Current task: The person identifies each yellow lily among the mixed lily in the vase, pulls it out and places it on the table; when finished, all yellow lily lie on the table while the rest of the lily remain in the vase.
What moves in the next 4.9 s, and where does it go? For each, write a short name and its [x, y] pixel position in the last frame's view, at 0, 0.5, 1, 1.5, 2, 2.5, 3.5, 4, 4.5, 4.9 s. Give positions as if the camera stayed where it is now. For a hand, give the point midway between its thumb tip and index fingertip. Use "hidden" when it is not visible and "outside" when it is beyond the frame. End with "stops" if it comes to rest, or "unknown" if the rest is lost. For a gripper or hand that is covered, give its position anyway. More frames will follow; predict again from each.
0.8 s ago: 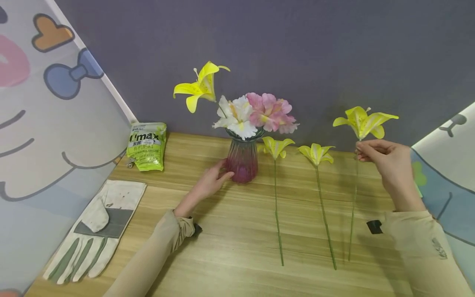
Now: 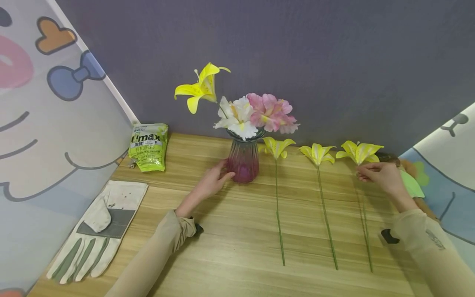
yellow lily with green stem: [204, 89] [204, 89] [204, 89] [204, 89] [204, 89] [204, 89] [209, 86] [233, 84] [261, 85] [279, 86]
right hand: [361, 171] [359, 173] [349, 148] [277, 125] [241, 111] [225, 105] [221, 105] [236, 105] [256, 104] [270, 106]

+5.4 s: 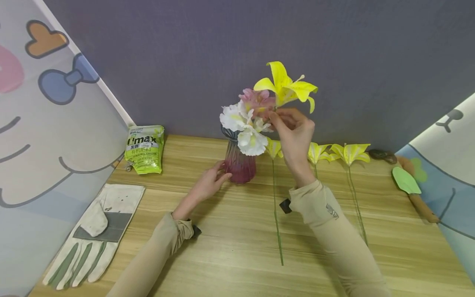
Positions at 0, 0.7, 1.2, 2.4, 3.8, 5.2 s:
yellow lily with green stem: [286, 92] [298, 95] [312, 97] [354, 88] [403, 96] [406, 94]
right hand: [272, 111] [276, 110] [286, 107] [323, 96] [367, 97] [370, 96]

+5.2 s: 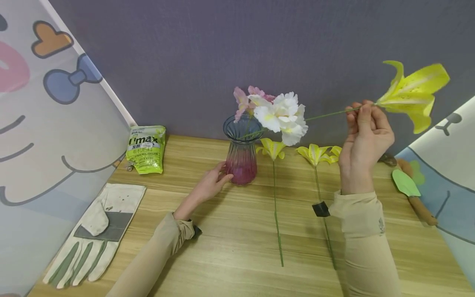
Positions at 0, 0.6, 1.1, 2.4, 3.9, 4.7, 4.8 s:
yellow lily with green stem: [407, 97] [412, 104] [417, 102] [419, 100] [422, 89] [380, 82] [380, 87]
right hand: [371, 99] [374, 104] [381, 105] [381, 104] [375, 96] [337, 92] [335, 91]

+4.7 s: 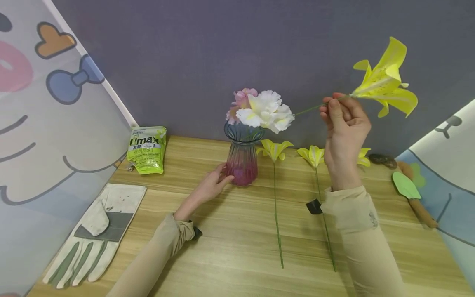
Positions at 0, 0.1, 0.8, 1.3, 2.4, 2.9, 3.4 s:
yellow lily with green stem: [380, 84] [380, 89] [414, 77] [413, 71] [438, 63] [443, 67] [454, 65]
right hand: [338, 94] [336, 93] [364, 85] [362, 82] [392, 80] [402, 80] [418, 81]

